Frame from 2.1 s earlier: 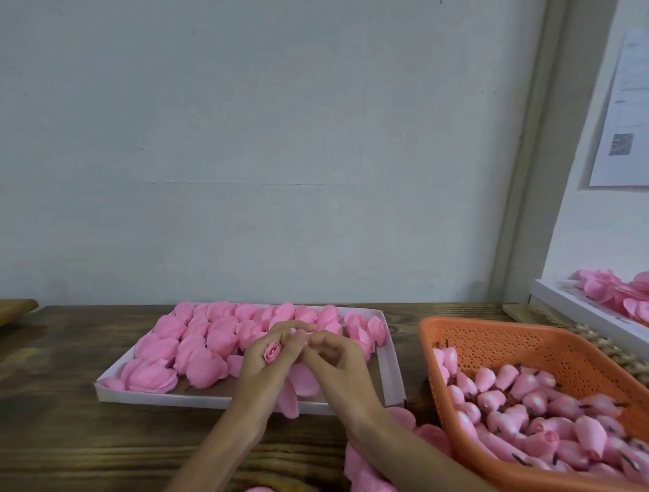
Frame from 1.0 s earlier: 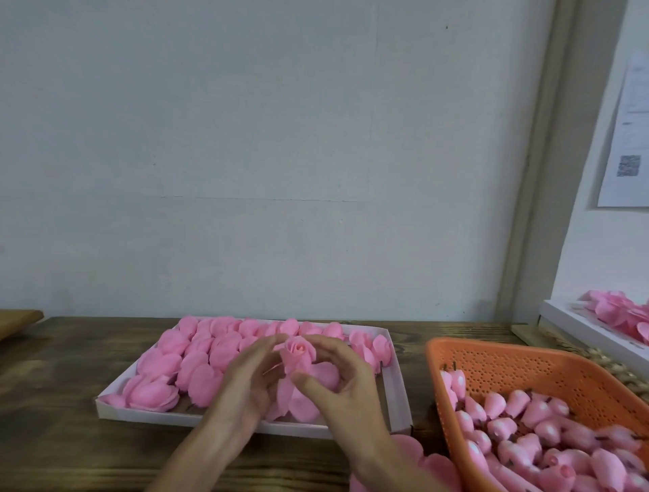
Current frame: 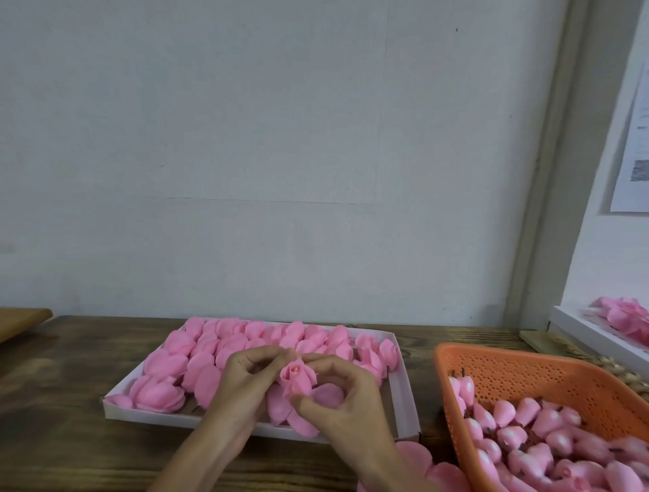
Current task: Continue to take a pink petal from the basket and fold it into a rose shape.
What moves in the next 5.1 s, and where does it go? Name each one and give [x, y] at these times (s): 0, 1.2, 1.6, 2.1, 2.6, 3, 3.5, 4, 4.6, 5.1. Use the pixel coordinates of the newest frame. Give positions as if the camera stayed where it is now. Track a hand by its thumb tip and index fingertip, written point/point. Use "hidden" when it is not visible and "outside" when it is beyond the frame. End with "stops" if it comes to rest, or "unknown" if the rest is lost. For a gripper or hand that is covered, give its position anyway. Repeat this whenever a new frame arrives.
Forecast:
pink foam rose: [299, 383] [305, 375] [307, 373] [319, 368] [310, 368] [296, 376] [290, 401] [278, 393] [263, 390] [264, 389]
left hand: [294, 356]/[298, 364] [292, 353]/[298, 354] [294, 349]/[302, 350] [303, 357]/[302, 337] [299, 366]/[299, 355] [257, 338]/[295, 363] [260, 339]/[315, 357] [242, 345]/[293, 369] [221, 349]/[279, 364] [227, 348]/[279, 371]
right hand: [293, 396]/[297, 369] [299, 383]/[301, 364] [298, 380]/[303, 365] [312, 366]/[322, 356] [303, 370]/[312, 356] [295, 385]/[302, 373] [283, 409]/[289, 386] [277, 413]/[287, 398] [282, 423]/[293, 406] [283, 415]/[288, 411]

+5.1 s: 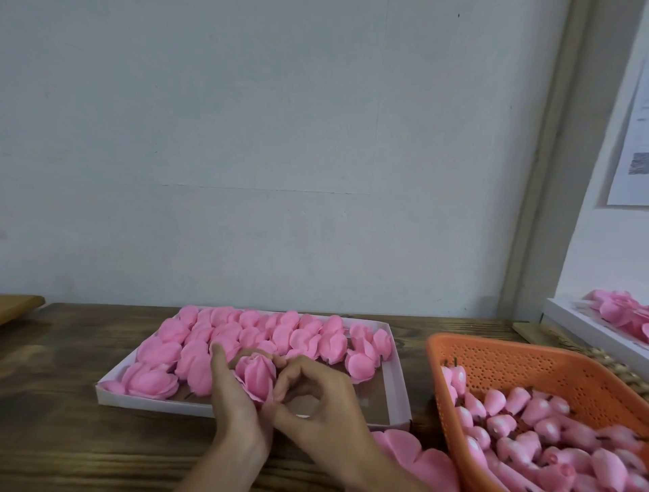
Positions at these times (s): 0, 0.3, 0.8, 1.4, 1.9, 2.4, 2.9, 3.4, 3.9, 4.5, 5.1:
pink foam rose: [257, 376] [259, 377] [258, 375] [260, 376] [264, 378] [265, 378] [275, 377] [280, 381] [281, 383] [288, 381] [321, 363]
left hand: [219, 336]/[272, 359] [222, 338]/[271, 361] [224, 336]/[276, 358] [223, 334]/[275, 346] [221, 334]/[279, 348] [221, 331]/[287, 359] [245, 328]/[294, 345] [239, 324]/[286, 323] [244, 321]/[288, 319] [267, 320]/[277, 325] [309, 368]/[311, 351]
right hand: [274, 402]/[280, 398] [271, 389]/[284, 382] [270, 396]/[276, 387] [278, 391]/[276, 378] [272, 394]/[278, 387] [281, 388]/[280, 378] [281, 397]/[267, 348] [277, 395]/[272, 357] [277, 398]/[275, 370] [278, 389]/[282, 373] [310, 364]/[324, 349]

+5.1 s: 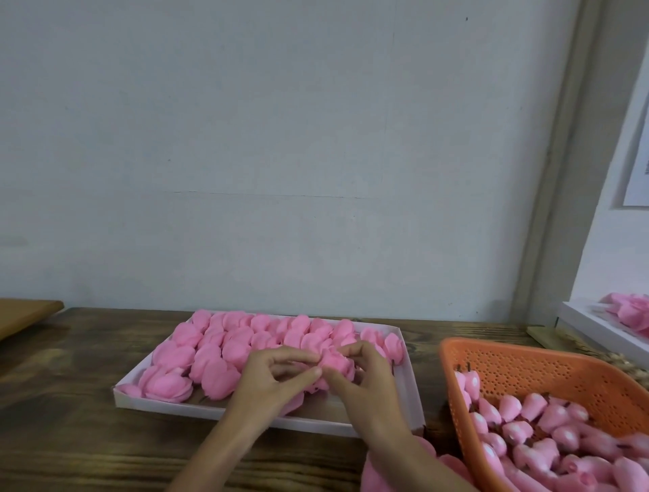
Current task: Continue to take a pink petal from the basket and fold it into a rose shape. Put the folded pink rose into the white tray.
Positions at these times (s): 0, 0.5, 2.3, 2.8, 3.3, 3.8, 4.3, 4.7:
pink foam rose: [334, 367] [338, 372] [344, 378] stops
pink five-lobed petal sheet: hidden hidden hidden hidden hidden [322, 425] [312, 364] [313, 362]
pink foam bud: hidden hidden hidden hidden hidden hidden [468, 344] [356, 332]
left hand: [321, 373]/[324, 356] [300, 361]/[295, 344] [231, 491]/outside unknown
right hand: [322, 368]/[336, 354] [331, 374]/[341, 361] [527, 420]/[527, 413] [556, 461]/[523, 438] [556, 454]/[519, 433] [567, 475]/[528, 451] [461, 345]/[457, 350] [349, 335]/[340, 331]

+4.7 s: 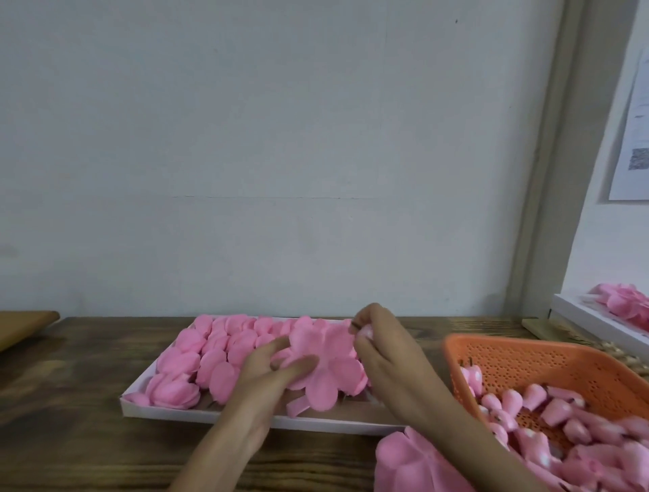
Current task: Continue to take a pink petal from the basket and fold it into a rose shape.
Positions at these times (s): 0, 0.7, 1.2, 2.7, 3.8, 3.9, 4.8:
pink five-lobed petal sheet: [322, 363] [304, 454] [284, 485] [313, 388] [306, 361] [306, 359] [319, 360]
pink foam bud: [365, 332] [357, 416] [326, 473] [347, 363] [327, 364] [327, 362] [337, 355]
pink five-lobed petal sheet: hidden [309, 464] [283, 490] outside stops
left hand: [320, 357]/[303, 337] [300, 422]/[303, 416] [286, 481]/[273, 490] [319, 372]/[318, 374] [301, 343]/[302, 342] [300, 343]/[302, 341] [316, 347]/[319, 343]
right hand: [358, 334]/[349, 331] [323, 432]/[337, 454] [313, 439]/[266, 439] [318, 352]/[325, 343] [311, 369]/[325, 352] [313, 370]/[328, 353] [323, 361]/[334, 342]

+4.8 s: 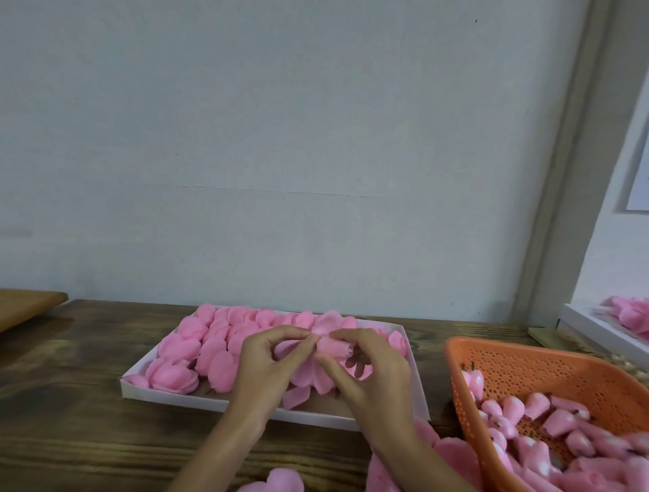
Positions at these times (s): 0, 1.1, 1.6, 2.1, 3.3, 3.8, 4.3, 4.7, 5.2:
pink five-lobed petal sheet: [316, 353] [314, 382] [324, 368] [313, 368] [323, 364] [319, 370] [325, 375] [331, 364] [333, 367]
pink foam bud: [335, 349] [324, 355] [334, 346] [323, 354] [337, 347] [329, 356] [333, 360] [348, 345] [345, 348]
left hand: [315, 341]/[318, 336] [328, 352]/[333, 348] [322, 352]/[316, 336] [307, 341]/[304, 331] [313, 357]/[313, 343] [311, 345]/[314, 340] [322, 346]/[329, 338] [319, 370]/[316, 359] [306, 345]/[319, 360]
right hand: [320, 354]/[333, 336] [305, 374]/[327, 355] [321, 353]/[337, 344] [310, 368]/[320, 345] [322, 359]/[336, 334] [312, 368]/[326, 341] [310, 369]/[328, 350] [328, 355]/[349, 341] [322, 358]/[340, 342]

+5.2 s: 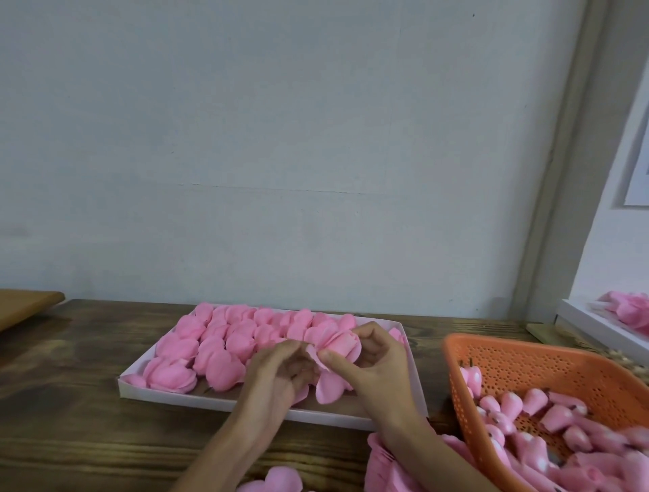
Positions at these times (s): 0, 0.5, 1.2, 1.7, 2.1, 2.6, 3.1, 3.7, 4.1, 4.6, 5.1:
pink five-lobed petal sheet: [332, 365] [323, 372] [307, 381] [302, 373] [302, 366] [294, 361] [300, 363] [301, 364] [301, 366] stops
pink foam bud: [343, 346] [328, 356] [312, 371] [304, 367] [300, 360] [293, 357] [300, 357] [298, 360] stops
left hand: [304, 343]/[317, 358] [334, 400]/[326, 329] [319, 413]/[306, 360] [329, 405]/[318, 366] [342, 388]/[314, 358] [334, 371]/[321, 348] [337, 379]/[324, 349] [341, 379]/[325, 358] [345, 374]/[327, 362] [345, 378]/[323, 365] [332, 391]/[317, 365]
right hand: [320, 356]/[338, 340] [310, 369]/[324, 349] [294, 386]/[301, 363] [308, 364]/[299, 353] [330, 344]/[318, 332] [307, 366]/[320, 361] [316, 373]/[324, 359] [298, 380]/[308, 348] [296, 380]/[304, 356] [297, 372]/[306, 360] [322, 367]/[312, 358]

